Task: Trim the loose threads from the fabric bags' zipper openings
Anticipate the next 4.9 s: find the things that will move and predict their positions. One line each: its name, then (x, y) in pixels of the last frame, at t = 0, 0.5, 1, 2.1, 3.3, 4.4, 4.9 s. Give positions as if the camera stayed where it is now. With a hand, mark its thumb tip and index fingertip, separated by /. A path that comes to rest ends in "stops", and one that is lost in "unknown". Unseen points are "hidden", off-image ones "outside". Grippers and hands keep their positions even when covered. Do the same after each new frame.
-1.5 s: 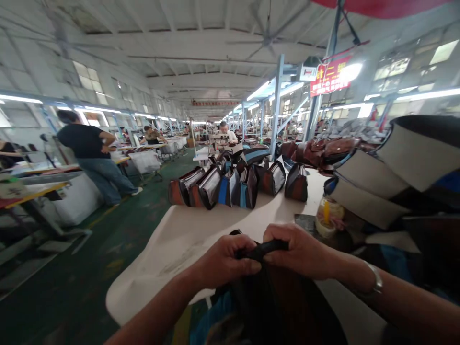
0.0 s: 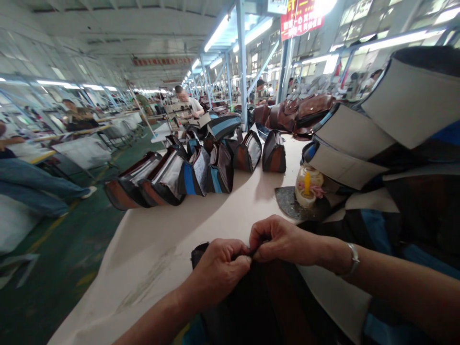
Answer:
black bag with brown and blue stripes: (255, 301) (261, 315) (273, 319) outside (239, 315) (237, 316) (238, 322)
left hand: (248, 262)/(246, 274) (250, 252)/(241, 281) (252, 277)/(240, 294) (149, 343)/(174, 327) (235, 287)/(229, 286) (226, 289)/(225, 288) (231, 274)/(217, 298)
right hand: (258, 261)/(253, 254) (273, 264)/(259, 274) (267, 266)/(266, 270) outside/(205, 327) (240, 268)/(246, 274) (238, 295)/(239, 280) (242, 286)/(242, 293)

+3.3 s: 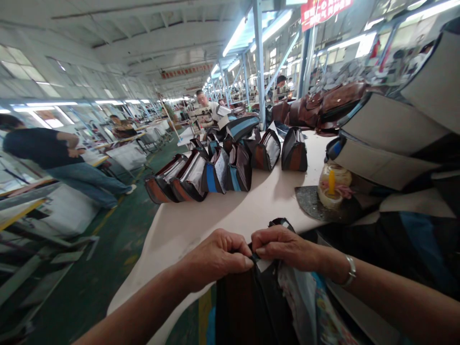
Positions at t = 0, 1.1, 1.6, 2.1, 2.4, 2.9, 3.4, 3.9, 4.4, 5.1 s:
black bag with brown and blue stripes: (257, 295) (255, 296) (256, 301) (257, 296) (259, 290) (260, 287) (258, 289) (254, 303) (265, 322) (264, 311)
left hand: (253, 268)/(248, 267) (246, 270)/(245, 270) (250, 258)/(238, 276) (258, 267)/(242, 281) (240, 256)/(242, 265) (239, 257)/(232, 266) (282, 260)/(273, 249) (242, 236)/(245, 257) (276, 291)/(268, 284) (265, 277)/(266, 278)
right hand: (258, 254)/(263, 260) (256, 275)/(257, 264) (259, 269)/(260, 276) (258, 272)/(274, 273) (260, 248)/(276, 263) (260, 249)/(276, 261) (282, 266)/(287, 262) (292, 286)/(286, 266) (284, 296)/(278, 280) (276, 268)/(272, 270)

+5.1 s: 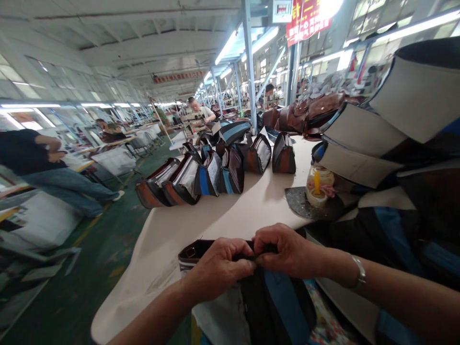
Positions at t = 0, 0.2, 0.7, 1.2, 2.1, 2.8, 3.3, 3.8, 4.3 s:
black bag with brown and blue stripes: (253, 300) (254, 300) (253, 306) (271, 309) outside (249, 331) (250, 331) (250, 325) (249, 332)
left hand: (255, 268)/(255, 270) (253, 264)/(255, 274) (266, 270)/(246, 285) (263, 267)/(256, 283) (265, 336)/(241, 333) (240, 306)/(239, 320) (241, 305)/(237, 316) (239, 300)/(231, 315) (242, 303)/(230, 321)
right hand: (264, 260)/(261, 263) (265, 258)/(262, 260) (277, 280)/(272, 283) (275, 267)/(284, 278) outside/(262, 308) (258, 295)/(256, 294) (261, 292)/(255, 296) (257, 289)/(256, 294) (260, 293)/(250, 296)

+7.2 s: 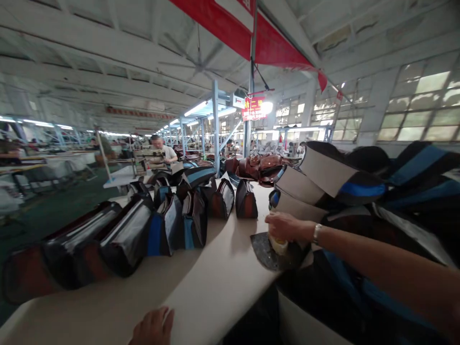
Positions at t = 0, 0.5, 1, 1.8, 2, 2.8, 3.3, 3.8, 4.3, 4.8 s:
black bag with brown and blue stripes: (247, 201) (245, 200) (241, 240) hidden outside outside outside outside outside outside
right hand: (268, 229)/(269, 225) (244, 199)/(246, 196) (239, 228)/(237, 224) outside outside outside outside outside outside outside

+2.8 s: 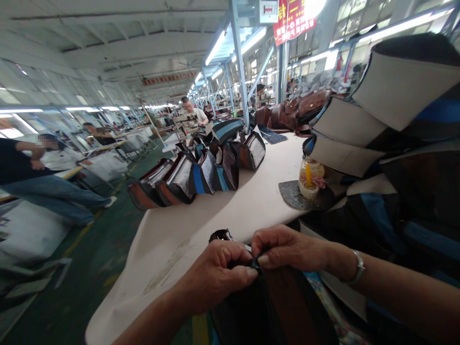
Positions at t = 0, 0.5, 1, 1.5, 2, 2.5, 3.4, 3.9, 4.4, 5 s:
black bag with brown and blue stripes: (266, 300) (267, 298) (269, 299) (266, 305) (278, 341) outside (239, 334) (236, 330) (244, 315) (248, 320)
left hand: (253, 274)/(245, 279) (253, 273)/(249, 280) (255, 273)/(246, 281) (247, 270)/(249, 282) (265, 286)/(237, 300) (254, 286)/(237, 300) (207, 310)/(223, 288) (233, 299)/(228, 291) (231, 294)/(231, 290) (232, 285)/(230, 298)
right hand: (261, 265)/(259, 263) (270, 254)/(260, 255) (267, 263)/(260, 264) (266, 262)/(260, 270) (274, 279)/(270, 288) (282, 291)/(287, 297) (238, 286)/(240, 275) (236, 280)/(244, 282) (239, 291)/(245, 278) (248, 279)/(245, 279)

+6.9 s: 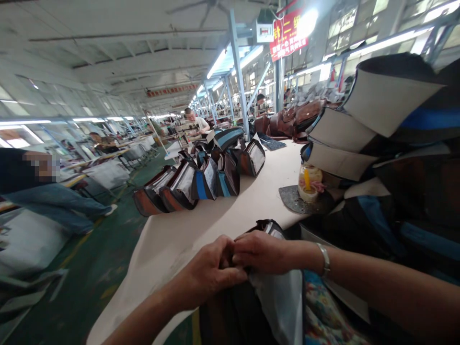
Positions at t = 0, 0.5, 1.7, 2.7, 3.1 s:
black bag with brown and blue stripes: (252, 295) (238, 283) (276, 321) (279, 314) (278, 311)
left hand: (243, 276)/(237, 261) (203, 255)/(207, 249) (267, 304)/(263, 290) (267, 286)/(266, 289) (266, 276)/(272, 285)
right hand: (236, 261)/(244, 267) (274, 255)/(281, 251) (273, 290)/(272, 275) (279, 285)/(274, 275) (284, 270)/(275, 268)

